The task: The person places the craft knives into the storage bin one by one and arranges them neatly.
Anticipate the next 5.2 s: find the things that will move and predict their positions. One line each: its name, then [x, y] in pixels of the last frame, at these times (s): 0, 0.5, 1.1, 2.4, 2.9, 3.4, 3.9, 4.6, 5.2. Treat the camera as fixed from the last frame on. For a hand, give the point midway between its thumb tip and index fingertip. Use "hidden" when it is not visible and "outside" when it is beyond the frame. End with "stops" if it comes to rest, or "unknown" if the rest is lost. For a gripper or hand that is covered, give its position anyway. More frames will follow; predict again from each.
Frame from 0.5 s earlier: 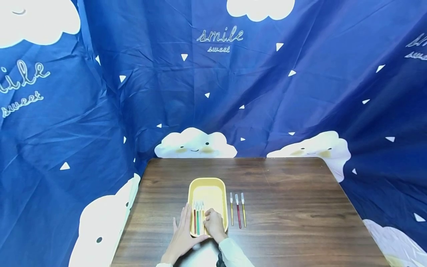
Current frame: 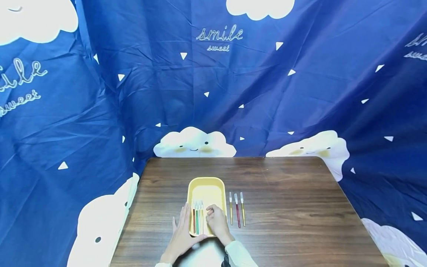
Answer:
right hand: [212, 214] [219, 208] [232, 206] [248, 208] [250, 210] [249, 213] [248, 213] [248, 212] [246, 208]

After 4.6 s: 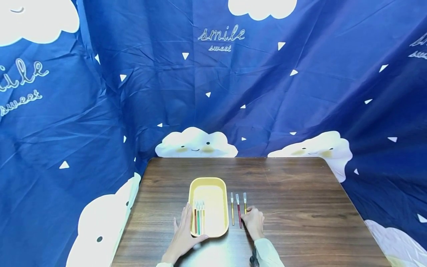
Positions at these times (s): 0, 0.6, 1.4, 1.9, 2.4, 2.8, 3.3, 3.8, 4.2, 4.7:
yellow craft knife: [246, 209] [243, 205] [230, 200] [219, 205] [212, 210] [207, 214] [205, 217] stops
right hand: [250, 213] [248, 208] [235, 203] [225, 207] [217, 211] [212, 215] [209, 219] stops

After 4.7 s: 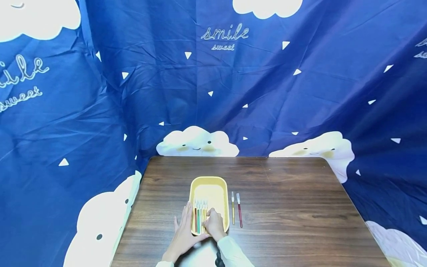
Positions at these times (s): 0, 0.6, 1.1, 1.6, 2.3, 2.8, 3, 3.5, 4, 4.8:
right hand: [210, 220] [210, 218] [215, 213] [222, 209] [237, 205] [245, 207] [247, 208] [252, 211] [247, 212] [245, 211]

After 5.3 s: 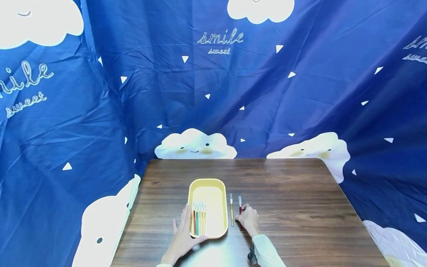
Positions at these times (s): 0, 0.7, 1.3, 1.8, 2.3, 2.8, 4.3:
red craft knife: [240, 212] [234, 205] [220, 204] [213, 209] [210, 215] [209, 219] [208, 220]
right hand: [245, 213] [238, 205] [225, 205] [217, 209] [215, 214] [214, 218] [214, 211]

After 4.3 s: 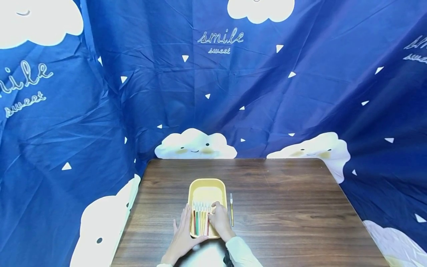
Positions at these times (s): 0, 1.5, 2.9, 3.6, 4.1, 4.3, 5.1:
yellow craft knife: [232, 210] [232, 210] [234, 211] [233, 205] [227, 202] [221, 204] [214, 214]
right hand: [214, 211] [237, 209] [237, 211] [237, 205] [231, 203] [226, 204] [219, 214]

